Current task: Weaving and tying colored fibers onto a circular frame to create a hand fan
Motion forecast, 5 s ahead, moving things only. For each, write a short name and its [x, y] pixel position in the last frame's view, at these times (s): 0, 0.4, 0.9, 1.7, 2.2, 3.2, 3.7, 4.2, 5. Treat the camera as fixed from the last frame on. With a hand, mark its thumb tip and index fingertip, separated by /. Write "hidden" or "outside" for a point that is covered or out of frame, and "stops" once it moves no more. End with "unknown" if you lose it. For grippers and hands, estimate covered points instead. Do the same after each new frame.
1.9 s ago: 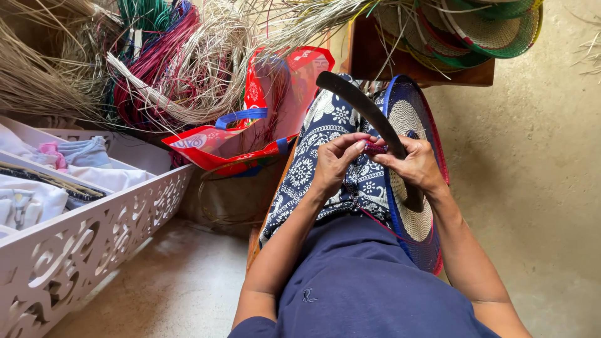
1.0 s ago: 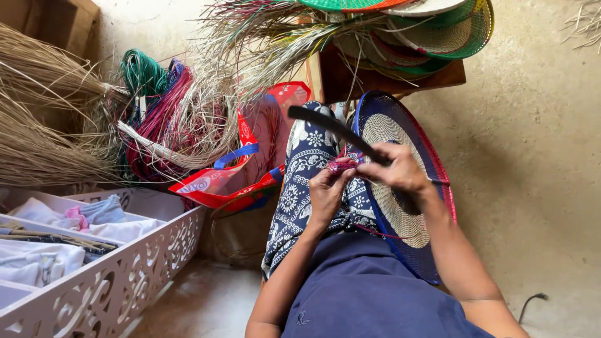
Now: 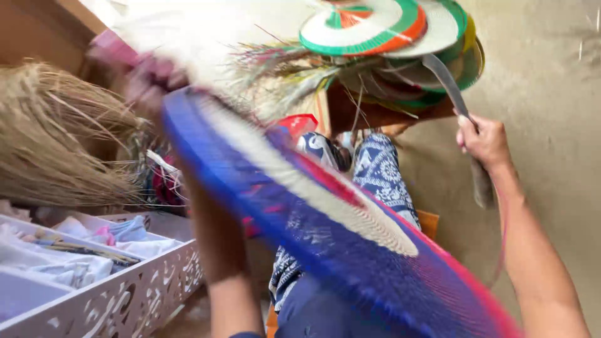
blue, cream and red woven fan: [324, 202] [287, 167] [264, 163] [255, 171] [260, 177] [262, 165] [310, 140] [309, 159] [236, 163]
curved knife with wooden handle: [464, 117] [442, 128] [385, 126] [397, 128] [408, 135] [411, 42] [395, 30] [362, 31] [362, 31]
thin red fiber strand: [501, 235] outside [191, 27] [153, 95] [159, 102] [157, 119] [293, 60] [255, 71] [192, 90]
left hand: [116, 70]/[137, 52] outside [153, 62]/[142, 33] [119, 141]/[84, 124] [117, 162]/[68, 145] [94, 184]/[60, 173] [214, 135]/[159, 103] [223, 98]/[185, 75] [205, 100]/[171, 77]
right hand: [461, 121]/[452, 116] [441, 135]/[437, 124] [379, 128]/[370, 111] [385, 125]/[373, 114] [397, 129]/[385, 117] [388, 24]/[402, 28] [388, 27]/[380, 28] unknown

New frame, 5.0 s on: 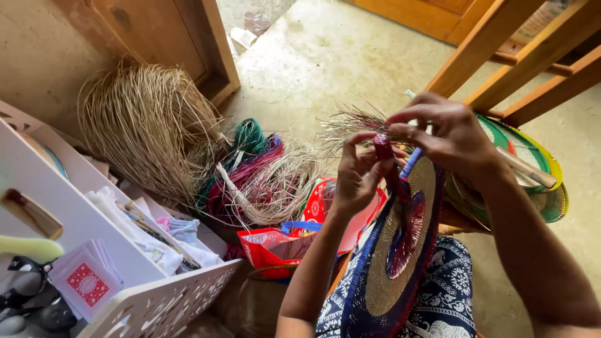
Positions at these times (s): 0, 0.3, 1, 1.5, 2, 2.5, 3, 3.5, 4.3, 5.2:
blue, cream and red woven fan: [402, 230] [400, 236] [407, 259] [406, 268] [409, 273] [415, 270] [437, 266] [414, 267] [424, 270] [421, 267]
thin red fiber strand: [394, 155] [402, 155] [393, 171] [390, 174] [411, 180] [429, 162] [462, 104] [382, 157] [418, 143] [457, 288]
left hand: [390, 164]/[375, 136] [398, 168]/[384, 139] [397, 162]/[392, 139] [386, 141]/[384, 138] [396, 157]/[390, 148] [400, 163]/[399, 152] [422, 168]/[423, 153] [392, 138]/[391, 134] [396, 151]/[395, 149] [338, 176]/[337, 171]
right hand: [399, 131]/[393, 123] [400, 145]/[394, 136] [413, 157]/[417, 152] [393, 188]/[387, 181] [400, 188]/[398, 179] [430, 167]/[412, 162] [556, 53]/[522, 44] [372, 194]/[384, 181] [423, 150]/[419, 149] [588, 240]/outside

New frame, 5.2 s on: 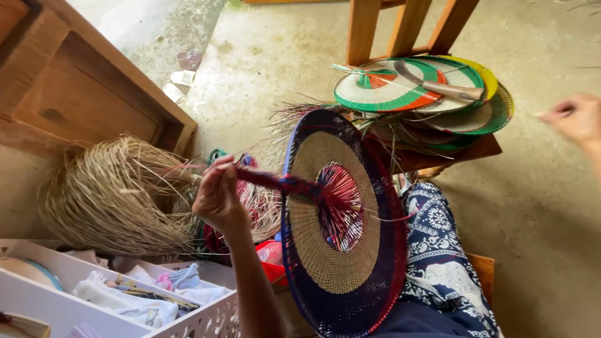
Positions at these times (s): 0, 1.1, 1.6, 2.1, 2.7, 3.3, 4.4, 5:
blue, cream and red woven fan: [340, 211] [448, 255] [433, 233] [419, 230] [421, 227] [422, 228] [424, 223] [429, 222]
thin red fiber strand: [376, 214] [272, 158] [354, 203] [349, 161] [369, 187] [356, 200] [359, 199] [365, 206]
left hand: [233, 169]/[226, 166] [331, 174]/[331, 174] [328, 200]/[326, 199] [323, 209]/[324, 206] [335, 208]/[328, 205] [330, 208]/[328, 208] [323, 206]/[324, 203] [328, 204]/[326, 202]
right hand: [537, 111]/[554, 111] [353, 198]/[348, 183] [328, 203]/[323, 193] [392, 89]/[382, 97] [326, 204]/[328, 205] [327, 197]/[329, 200] [328, 206]/[327, 202] [329, 206]/[327, 203]

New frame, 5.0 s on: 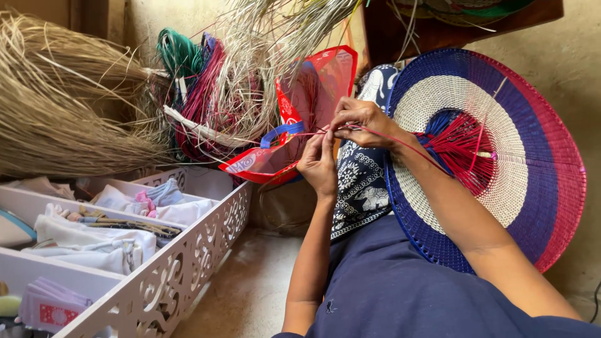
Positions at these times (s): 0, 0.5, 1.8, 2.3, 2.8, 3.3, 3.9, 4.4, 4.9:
blue, cream and red woven fan: [465, 155] [481, 158] [477, 148] [479, 147] [461, 142] [468, 148] [466, 148] [463, 148] [466, 154]
thin red fiber strand: [380, 134] [388, 124] [360, 114] [298, 131] [315, 152] [311, 151] [321, 142] [310, 143] [310, 101]
left hand: [332, 133]/[330, 130] [337, 135]/[333, 134] [322, 147]/[319, 146] [334, 144]/[335, 148] [312, 145]/[310, 148] [312, 145]/[310, 145] [321, 145]/[317, 142] [319, 148]/[318, 145] [317, 152]/[317, 148]
right hand: [333, 134]/[331, 132] [335, 127]/[337, 131] [314, 145]/[319, 145] [262, 111]/[274, 117] [326, 155]/[312, 148] [317, 168]/[318, 158] [326, 143]/[328, 149] [310, 135]/[313, 135] [305, 50]/[302, 48]

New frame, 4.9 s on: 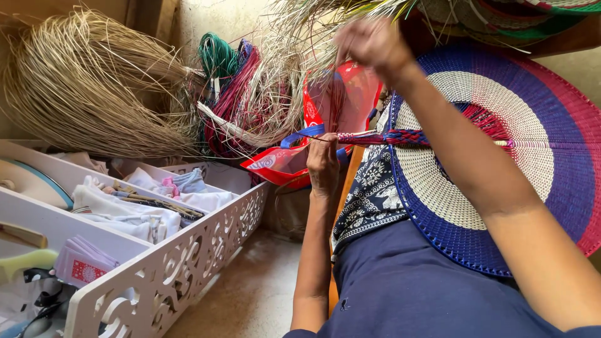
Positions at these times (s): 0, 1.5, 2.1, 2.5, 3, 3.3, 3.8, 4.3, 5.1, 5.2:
blue, cream and red woven fan: [484, 150] [474, 147] [473, 145] [475, 146] [475, 146] [474, 146] [476, 145] [477, 149] [469, 149] [468, 148]
thin red fiber strand: [335, 89] [327, 143] [336, 141] [358, 140] [364, 130] [359, 131] [358, 121] [329, 101] [323, 141] [322, 141]
left hand: [336, 140]/[337, 136] [327, 133]/[329, 138] [332, 132]/[332, 138] [335, 135]/[336, 140] [333, 135]/[334, 142] [333, 136]/[334, 142] [333, 136]/[333, 136] [333, 139]/[333, 137] [325, 133]/[326, 135] [324, 135]/[327, 135]
right hand: [336, 41]/[333, 39] [329, 147]/[329, 149] [339, 146]/[338, 152] [342, 126]/[338, 130] [328, 129]/[327, 124] [333, 121]/[333, 120] [327, 133]/[327, 129] [339, 72]/[339, 67] [329, 146]/[325, 141] [325, 145]/[327, 143]

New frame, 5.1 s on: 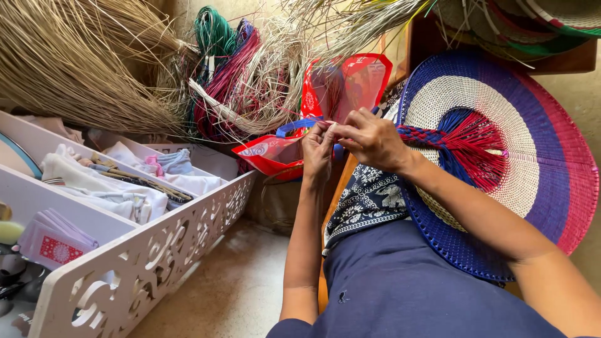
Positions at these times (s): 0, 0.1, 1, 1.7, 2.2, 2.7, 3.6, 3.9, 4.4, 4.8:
thin red fiber strand: [331, 131] [330, 132] [372, 134] [336, 116] [373, 63] [333, 132] [335, 109] [365, 71] [324, 132] [347, 127]
right hand: [339, 138]/[335, 131] [335, 136]/[337, 134] [335, 118]/[337, 116] [329, 109]/[328, 107] outside [339, 137]/[340, 136] [320, 96]/[317, 93] [411, 17]/[398, 13] [331, 135]/[328, 134] [334, 120]/[330, 120]

